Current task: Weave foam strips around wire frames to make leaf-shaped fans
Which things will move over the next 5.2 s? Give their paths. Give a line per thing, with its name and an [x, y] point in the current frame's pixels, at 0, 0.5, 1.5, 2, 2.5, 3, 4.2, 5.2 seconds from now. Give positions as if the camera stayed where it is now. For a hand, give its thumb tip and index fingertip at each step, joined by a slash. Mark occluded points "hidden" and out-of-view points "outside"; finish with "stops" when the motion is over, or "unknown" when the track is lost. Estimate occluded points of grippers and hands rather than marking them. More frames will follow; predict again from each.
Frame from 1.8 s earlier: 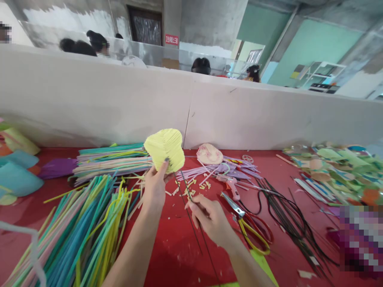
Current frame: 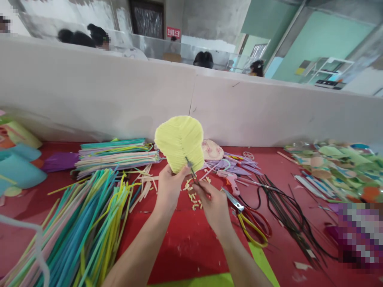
yellow leaf-shaped woven fan: [180, 143] [174, 148] [175, 149] [177, 148] [180, 147] [179, 146] [182, 151] [185, 143]
thin dark green wire: [203, 199] [205, 220] [204, 222] [202, 219] [203, 217] [198, 215] [203, 225] [203, 213]
left hand: [190, 164]/[186, 159] [180, 159]/[177, 155] [182, 160]/[180, 157] [184, 161]/[182, 158] [185, 162]/[186, 158] [185, 163]/[186, 163] [185, 164]/[185, 160] [187, 165]/[188, 161]
right hand: [197, 187]/[192, 186] [200, 201]/[192, 194] [198, 203]/[191, 194] [197, 200]/[189, 196] [198, 200]/[189, 199] [197, 205]/[194, 193] [199, 203]/[190, 211] [201, 203]/[197, 192]

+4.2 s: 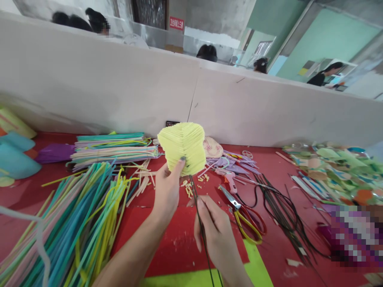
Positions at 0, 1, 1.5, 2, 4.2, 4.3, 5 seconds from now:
yellow leaf-shaped woven fan: [183, 147] [186, 138] [184, 138] [183, 144] [136, 145] [140, 146] [150, 148]
thin dark green wire: [202, 223] [202, 211] [201, 206] [202, 222] [197, 187] [194, 190] [189, 193]
left hand: [185, 160]/[185, 157] [187, 162]/[188, 157] [188, 164]/[188, 160] [186, 166]/[186, 159] [139, 149]/[141, 144] [141, 151]/[143, 146] [150, 152]/[151, 148]
right hand: [199, 201]/[188, 208] [200, 200]/[196, 189] [200, 198]/[198, 183] [197, 196]/[190, 203] [225, 214]/[214, 203] [225, 218]/[208, 212] [214, 235]/[200, 235]

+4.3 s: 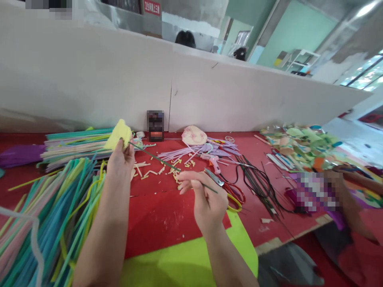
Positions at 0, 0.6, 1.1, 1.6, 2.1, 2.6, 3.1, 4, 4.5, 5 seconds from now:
yellow leaf-shaped woven fan: [119, 135] [131, 137] [125, 136] [143, 124] [149, 121] [154, 124] [155, 123] [156, 163] [144, 272] [161, 242]
thin dark green wire: [175, 168] [170, 171] [172, 176] [180, 199] [176, 179] [174, 173] [176, 170] [198, 260] outside outside
left hand: [121, 140]/[122, 135] [131, 141]/[132, 137] [126, 141]/[127, 138] [148, 137]/[147, 134] [157, 136]/[157, 133] [160, 136]/[162, 137] [163, 140]/[164, 140] [162, 187]/[165, 179] outside/[163, 267] outside/[166, 238]
right hand: [196, 179]/[182, 177] [182, 189]/[169, 188] [181, 192]/[168, 186] [199, 160]/[190, 162] [171, 164]/[173, 169] [175, 164]/[175, 169] [177, 169]/[173, 165] [184, 220]/[184, 223] outside outside

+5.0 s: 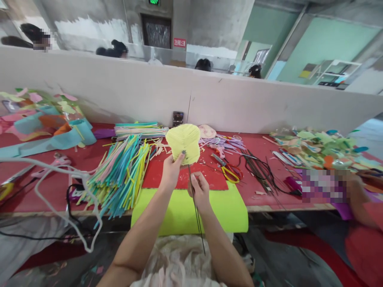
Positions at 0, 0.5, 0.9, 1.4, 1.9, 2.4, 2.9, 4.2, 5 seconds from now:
yellow leaf-shaped woven fan: [184, 143] [185, 143] [185, 146] [185, 148] [188, 147] [187, 140] [186, 144] [205, 142] [182, 146]
thin dark green wire: [194, 201] [197, 190] [198, 203] [201, 208] [202, 211] [203, 179] [201, 183] [217, 208] [201, 199]
left hand: [184, 154]/[185, 149] [187, 157]/[187, 158] [187, 156]/[188, 154] [187, 158]/[188, 156] [189, 159]/[189, 156] [187, 154]/[189, 149] [186, 155]/[188, 154] [182, 153]/[191, 149] [178, 149]/[181, 147]
right hand: [193, 176]/[192, 181] [194, 180]/[193, 183] [194, 180]/[192, 183] [196, 179]/[195, 185] [195, 181]/[194, 185] [201, 177]/[198, 173] [199, 178]/[197, 177] [212, 174]/[210, 179] [197, 187]/[195, 187]

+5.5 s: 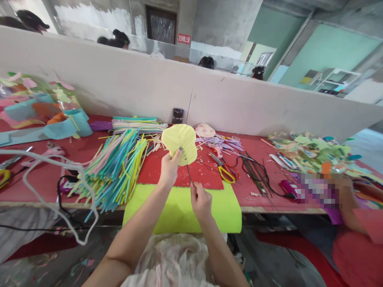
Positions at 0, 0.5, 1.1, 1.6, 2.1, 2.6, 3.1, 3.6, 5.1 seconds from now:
yellow leaf-shaped woven fan: [180, 143] [184, 144] [178, 143] [175, 146] [169, 143] [174, 147] [178, 151] [175, 151] [168, 156]
thin dark green wire: [193, 187] [201, 205] [190, 187] [195, 197] [190, 193] [186, 180] [197, 208] [188, 185] [194, 208]
left hand: [181, 150]/[182, 149] [184, 150]/[185, 148] [180, 150]/[180, 153] [176, 149]/[176, 148] [170, 148]/[171, 147] [177, 152]/[176, 152] [182, 157]/[180, 155] [180, 158]/[178, 157] [173, 161]/[171, 159]
right hand: [193, 188]/[191, 186] [197, 186]/[197, 194] [190, 184]/[190, 190] [186, 170]/[187, 176] [181, 173]/[178, 175] [186, 177]/[186, 181] [190, 177]/[188, 186] [187, 182]/[186, 186] [182, 180]/[181, 189]

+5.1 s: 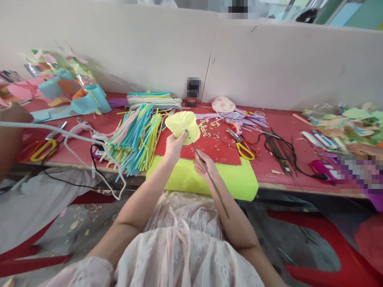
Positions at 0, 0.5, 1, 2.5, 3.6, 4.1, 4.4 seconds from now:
yellow leaf-shaped woven fan: [183, 127] [186, 125] [185, 125] [186, 124] [183, 118] [186, 119] [182, 119]
thin dark green wire: [210, 177] [198, 163] [203, 180] [207, 185] [200, 172] [203, 178] [206, 182]
left hand: [189, 131]/[187, 130] [191, 134]/[189, 133] [187, 128]/[186, 127] [189, 128]/[188, 127] [186, 125]/[183, 119] [189, 126]/[188, 123] [186, 125]/[184, 122]
right hand: [198, 150]/[197, 159] [198, 158]/[197, 165] [198, 154]/[200, 163] [200, 152]/[200, 163] [195, 157]/[194, 164] [196, 154]/[196, 163] [197, 149]/[195, 159]

